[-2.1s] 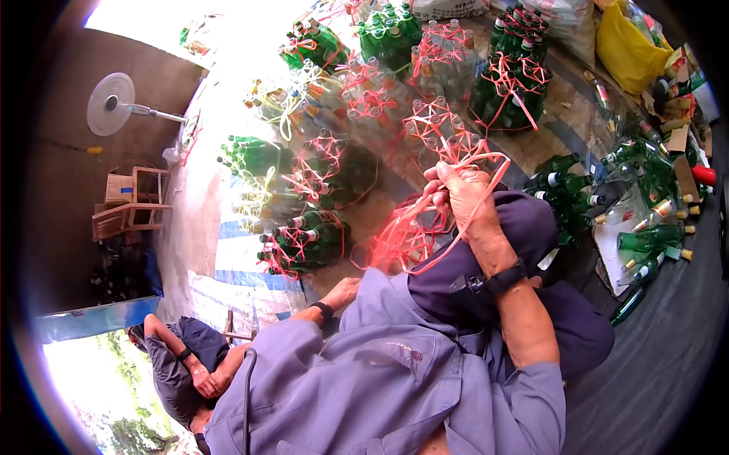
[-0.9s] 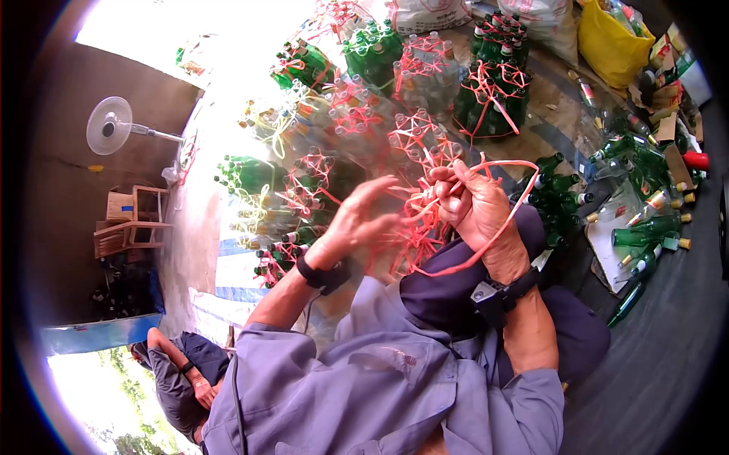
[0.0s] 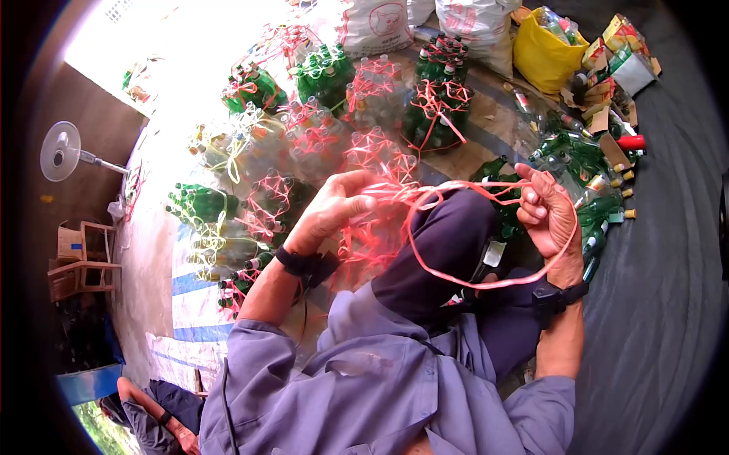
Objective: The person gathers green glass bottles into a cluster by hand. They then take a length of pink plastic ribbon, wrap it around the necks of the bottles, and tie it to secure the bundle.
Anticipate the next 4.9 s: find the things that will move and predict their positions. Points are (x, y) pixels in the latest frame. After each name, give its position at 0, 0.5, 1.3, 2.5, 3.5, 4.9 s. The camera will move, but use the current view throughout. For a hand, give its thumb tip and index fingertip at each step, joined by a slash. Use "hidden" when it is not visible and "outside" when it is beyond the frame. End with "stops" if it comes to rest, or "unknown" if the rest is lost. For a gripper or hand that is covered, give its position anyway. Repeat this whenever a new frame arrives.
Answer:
tangle of pink plastic ribbon: (382, 214) (383, 197) (429, 195) (414, 203) (404, 206) (423, 208)
left hand: (379, 202)/(386, 185) (360, 160)/(366, 162) (382, 159)/(385, 159) (422, 190)/(424, 188) (397, 184)/(403, 185) (413, 198)/(418, 201)
right hand: (539, 172)/(521, 166) (614, 226)/(605, 220) unknown

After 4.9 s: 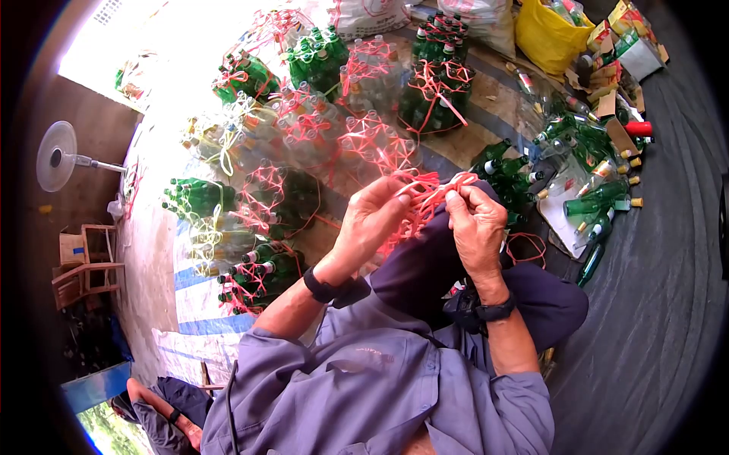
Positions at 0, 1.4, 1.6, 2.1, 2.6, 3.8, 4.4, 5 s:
tangle of pink plastic ribbon: (419, 202) (425, 199) (436, 199) (434, 199) (427, 199) (432, 197) (423, 195) (401, 212)
left hand: (408, 192)/(414, 195) (409, 195)/(409, 170) (432, 200)/(433, 180) (428, 202)/(426, 192) (417, 191)/(411, 187) (423, 206)/(427, 196) (416, 192)/(410, 191) (402, 183)/(401, 170)
right hand: (448, 191)/(444, 193) (460, 186)/(449, 184) (449, 191)/(439, 190) (437, 202)/(435, 201) (433, 212)/(433, 213) (446, 190)/(439, 193) (438, 193)/(435, 194) (443, 189)/(438, 192)

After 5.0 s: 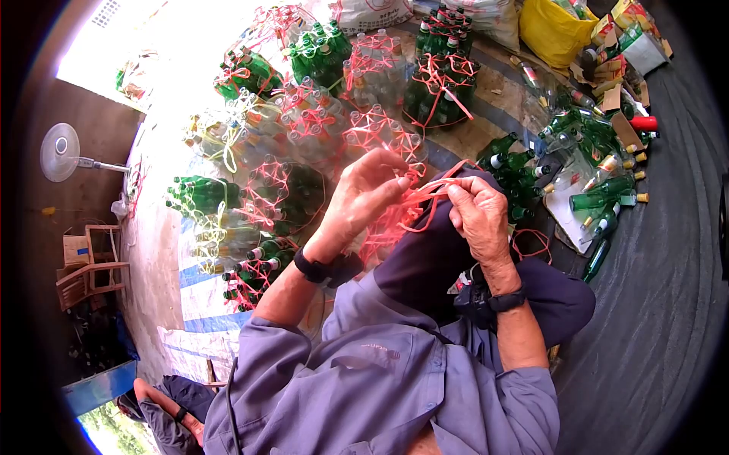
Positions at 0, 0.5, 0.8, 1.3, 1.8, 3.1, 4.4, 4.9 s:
tangle of pink plastic ribbon: (408, 207) (423, 198) (403, 204) (401, 203) (399, 203) (404, 203) stops
left hand: (409, 178)/(407, 165) (416, 200)/(419, 181) (389, 178)/(401, 165) (396, 169)/(394, 162) (397, 172)/(397, 161) (394, 171)/(395, 167) (401, 161)/(404, 164) (400, 163)/(403, 165)
right hand: (450, 184)/(446, 186) (463, 180)/(458, 182) (478, 179)/(473, 180) (477, 183)/(473, 183) (484, 190)/(467, 170) (518, 190)/(507, 166) (460, 196)/(460, 168) (442, 196)/(442, 191)

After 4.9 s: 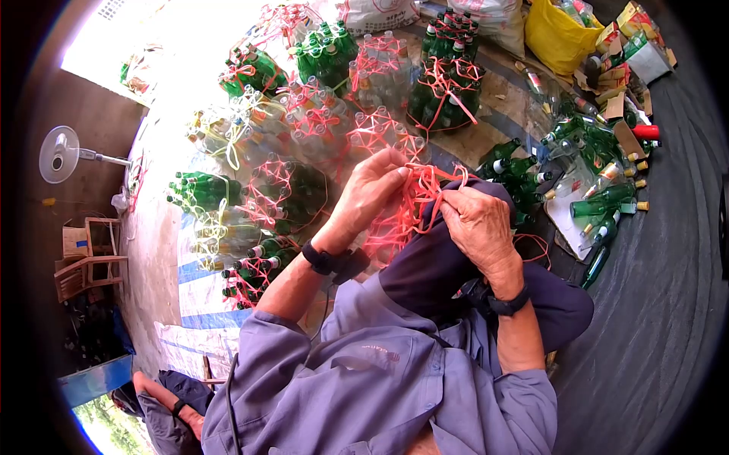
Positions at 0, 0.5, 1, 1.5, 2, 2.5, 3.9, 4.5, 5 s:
tangle of pink plastic ribbon: (412, 202) (415, 202) (415, 207) (417, 210) (421, 210) (416, 211) (402, 195) (391, 197) (392, 200)
left hand: (406, 166)/(409, 168) (411, 165)/(415, 168) (416, 185)/(419, 182) (415, 198)/(421, 195) (424, 197)/(424, 187) (419, 192)/(420, 186) (376, 146)/(374, 148) (363, 146)/(362, 149) (331, 161)/(334, 159)
right hand: (446, 200)/(446, 195) (448, 190)/(451, 181) (431, 194)/(436, 186) (431, 195)/(432, 191) (431, 201)/(430, 192) (425, 201)/(430, 191) (410, 207)/(405, 214) (403, 204)/(400, 210) (408, 201)/(403, 207)

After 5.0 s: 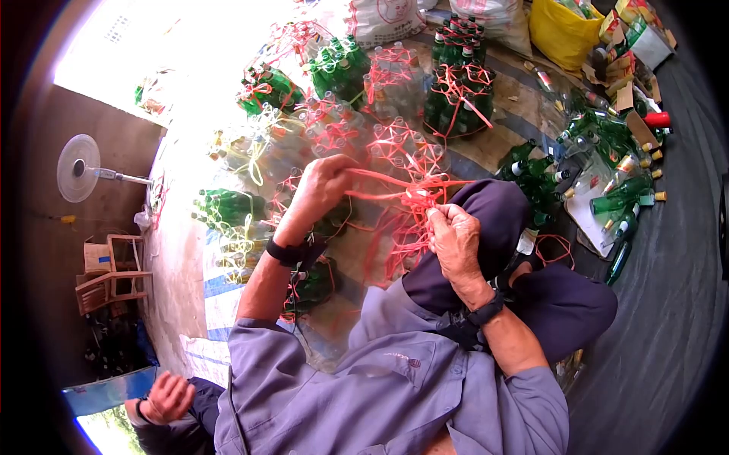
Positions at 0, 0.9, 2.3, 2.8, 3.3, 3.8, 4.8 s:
tangle of pink plastic ribbon: (415, 207) (406, 206) (402, 215) (410, 217) (404, 225) (411, 217) (399, 212)
left hand: (354, 172)/(356, 171) (341, 174)/(333, 179) (423, 168)/(433, 162) (426, 194)/(433, 184) (413, 197)/(418, 192) (419, 176)/(425, 163) (360, 95)/(382, 109)
right hand: (430, 207)/(426, 214) (422, 208)/(419, 216) (390, 239)/(392, 236) (394, 232)/(397, 229) (410, 219)/(410, 208) (437, 194)/(432, 195) (558, 182)/(557, 174)

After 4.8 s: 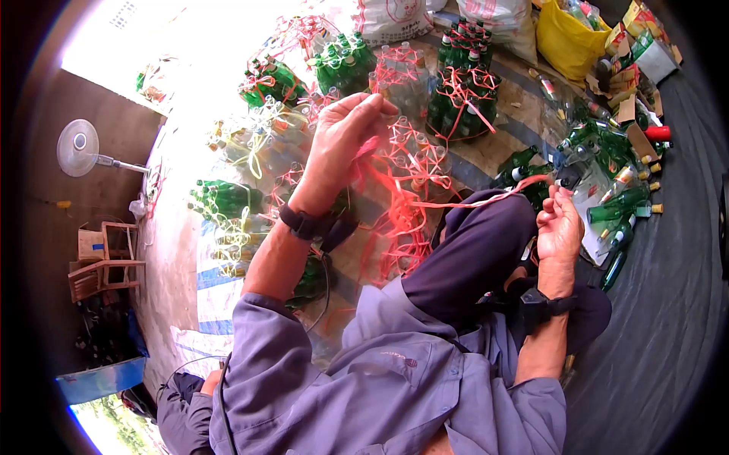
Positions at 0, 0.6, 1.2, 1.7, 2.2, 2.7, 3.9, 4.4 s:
tangle of pink plastic ribbon: (403, 212) (419, 217) (421, 217) (440, 216) (442, 219) (429, 225) (421, 224) (428, 220)
left hand: (373, 91)/(393, 108) (460, 87)/(474, 113) (458, 77)/(482, 106) (452, 101)/(464, 123) (469, 195)/(475, 184) (429, 193)/(432, 181) (410, 126)/(416, 136) (503, 49)/(514, 68)
right hand: (560, 189)/(559, 182) (416, 209)/(426, 193) (417, 205)/(421, 209) (469, 211)/(455, 219) (536, 205)/(520, 207) (577, 196)/(559, 172) (642, 233)/(596, 205) (591, 233)/(570, 208)

